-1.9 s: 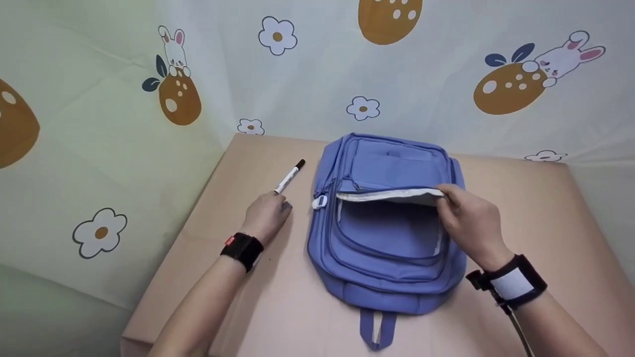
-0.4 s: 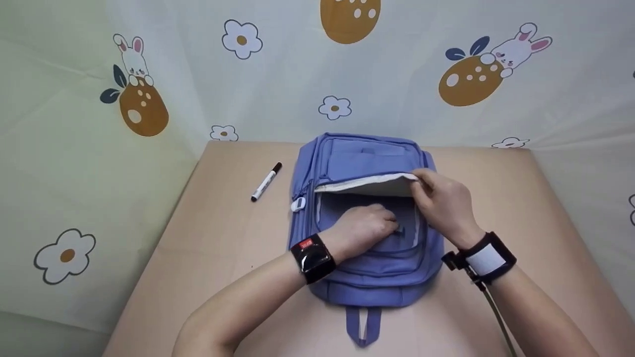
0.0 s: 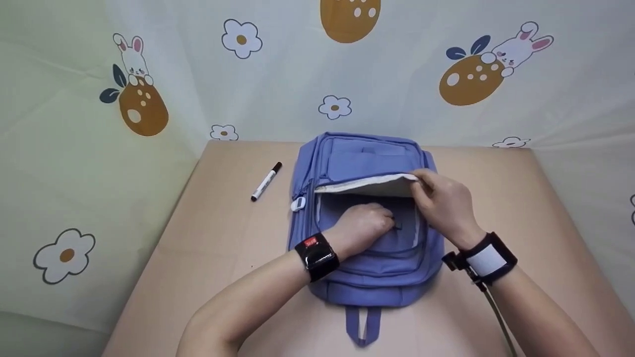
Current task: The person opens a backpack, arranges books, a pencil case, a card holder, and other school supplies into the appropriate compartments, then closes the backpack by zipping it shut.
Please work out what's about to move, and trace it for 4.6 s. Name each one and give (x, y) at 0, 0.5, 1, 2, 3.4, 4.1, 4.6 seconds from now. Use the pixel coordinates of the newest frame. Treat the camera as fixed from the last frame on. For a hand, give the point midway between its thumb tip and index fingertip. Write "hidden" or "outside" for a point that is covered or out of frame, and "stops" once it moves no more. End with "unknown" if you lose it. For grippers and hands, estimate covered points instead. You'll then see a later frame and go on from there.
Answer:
white marker with black cap: (266, 182) (266, 182) (266, 180) (267, 179) (376, 212) (371, 204) (371, 211)
left hand: (383, 229) (371, 226) (265, 185) (255, 192) (350, 214) (347, 209) (350, 193)

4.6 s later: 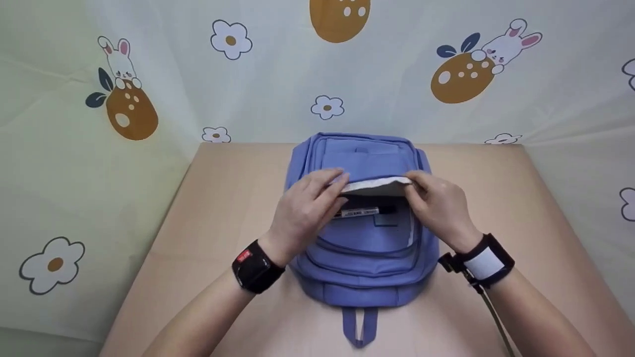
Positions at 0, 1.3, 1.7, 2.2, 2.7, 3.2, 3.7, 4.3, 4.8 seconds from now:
left hand: (344, 194) (331, 243) (339, 245) (364, 248) (360, 250) (360, 251) (359, 252) (360, 251) (359, 244)
right hand: (401, 184) (394, 252) (393, 250) (392, 248) (421, 218) (423, 197) (421, 199) (424, 213) (426, 223)

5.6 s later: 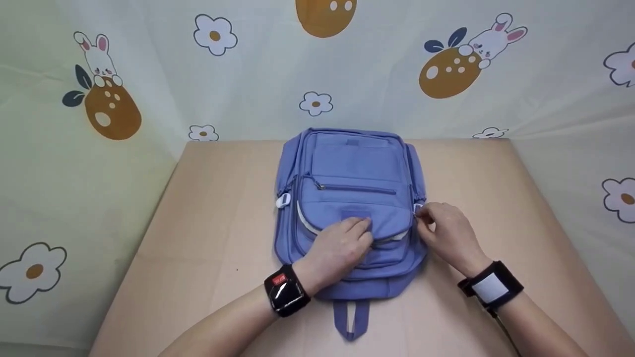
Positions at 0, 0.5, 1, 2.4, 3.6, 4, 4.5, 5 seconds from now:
left hand: (364, 242) (367, 242) (366, 242) (329, 236) (323, 234) (303, 229) (301, 230) (312, 236)
right hand: (415, 221) (414, 224) (415, 239) (400, 252) (367, 251) (367, 256) (344, 254) (332, 249)

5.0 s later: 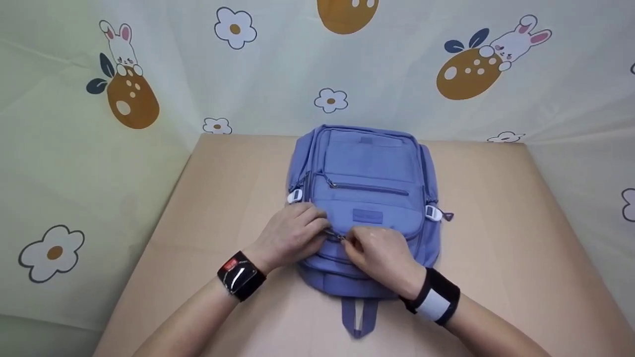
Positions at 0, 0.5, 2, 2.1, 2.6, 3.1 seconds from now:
left hand: (323, 231) (335, 239) (302, 223) (302, 223) (306, 216) (299, 193)
right hand: (343, 246) (352, 239) (341, 239) (334, 236) stops

